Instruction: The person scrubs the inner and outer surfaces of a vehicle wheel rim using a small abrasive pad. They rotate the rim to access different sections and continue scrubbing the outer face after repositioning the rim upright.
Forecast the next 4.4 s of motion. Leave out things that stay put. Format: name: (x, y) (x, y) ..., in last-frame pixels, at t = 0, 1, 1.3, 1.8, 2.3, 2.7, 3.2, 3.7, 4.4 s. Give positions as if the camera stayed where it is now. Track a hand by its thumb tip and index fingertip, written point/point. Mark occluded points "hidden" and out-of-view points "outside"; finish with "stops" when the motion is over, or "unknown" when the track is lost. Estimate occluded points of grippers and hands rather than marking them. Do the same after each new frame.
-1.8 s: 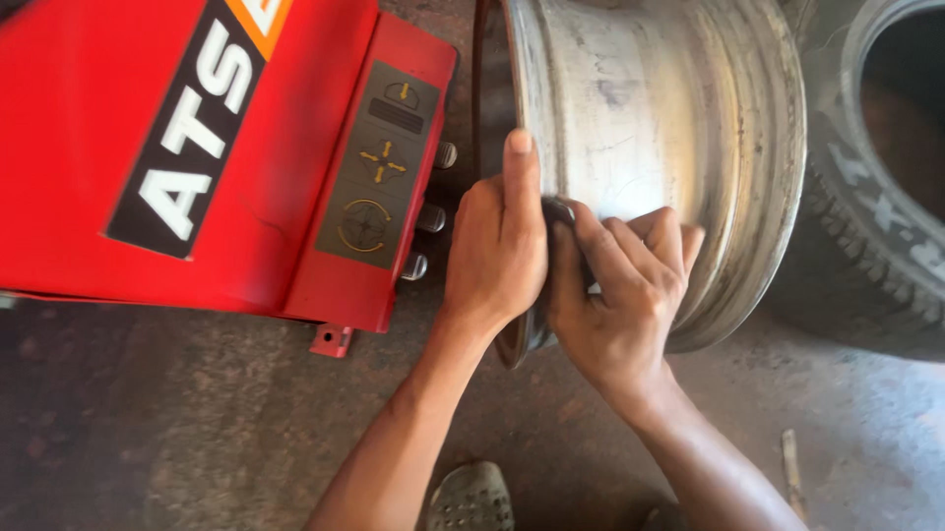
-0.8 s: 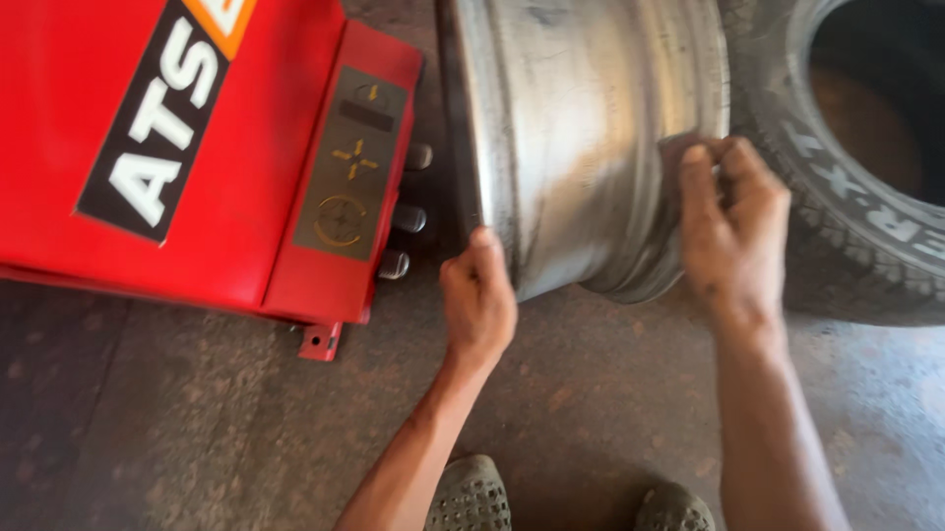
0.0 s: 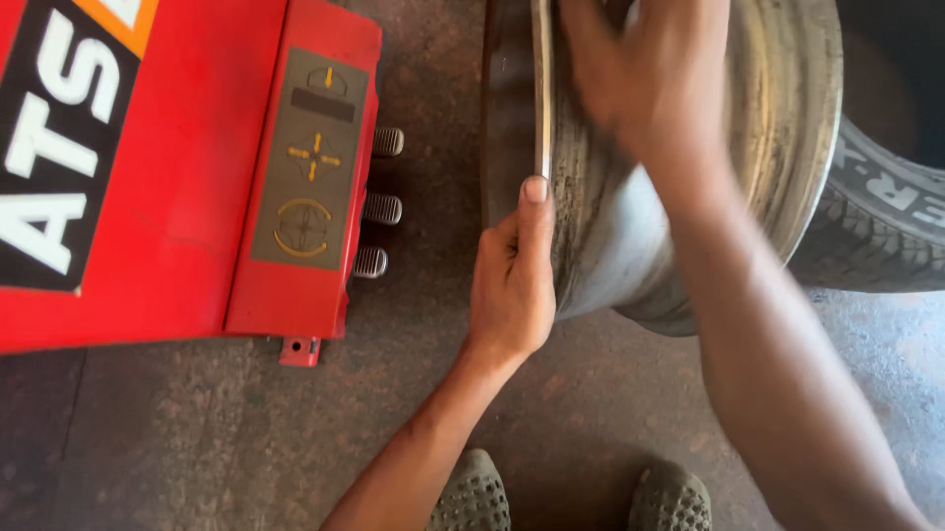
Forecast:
silver metal wheel rim: (657, 140) (660, 103) (660, 90) (664, 100) (666, 110) (660, 117) (652, 129) (660, 106) (656, 123)
small dark abrasive pad: hidden (620, 90) (596, 135) (635, 0) (625, 74) (618, 130) (610, 194) (618, 141) (631, 61)
left hand: (533, 191)/(550, 264) (544, 98)/(568, 178) (542, 93)/(575, 174) (551, 95)/(553, 187) (554, 91)/(559, 194) (549, 90)/(565, 189) (547, 70)/(567, 178) (548, 193)/(556, 209) (541, 143)/(574, 175)

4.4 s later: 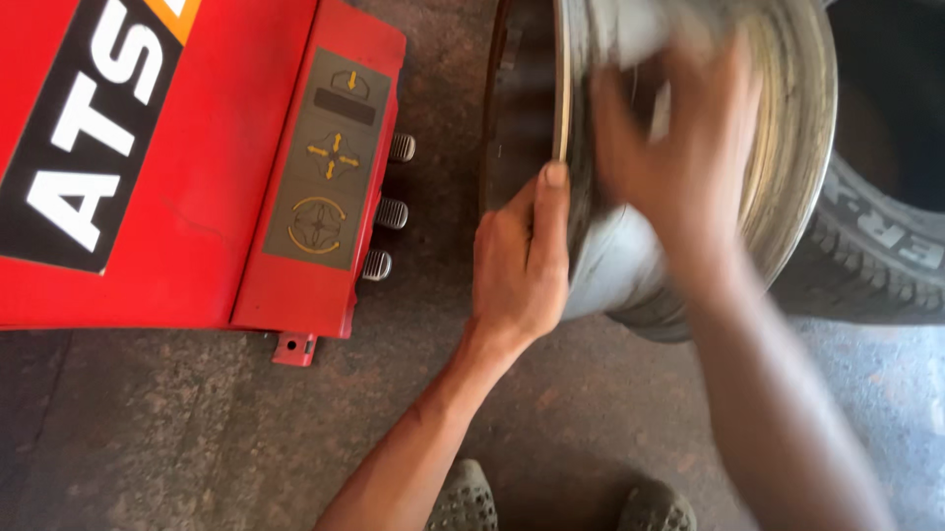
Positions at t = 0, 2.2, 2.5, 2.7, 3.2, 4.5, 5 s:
silver metal wheel rim: (657, 148) (658, 123) (666, 139) (640, 132) (655, 121) (669, 112) (659, 122)
small dark abrasive pad: (635, 89) (615, 141) (600, 189) (590, 221) (604, 144) hidden hidden
left hand: (550, 162)/(578, 193) (563, 124)/(577, 173) (569, 109)/(575, 181) (554, 66)/(576, 130) (559, 79)/(585, 111) (580, 107)/(593, 144) (572, 102)/(585, 154)
right hand: (615, 81)/(623, 87) (595, 114)/(626, 137) outside (593, 200)/(592, 201) (645, 187)/(582, 107) (647, 139)/(612, 79) (685, 69)/outside

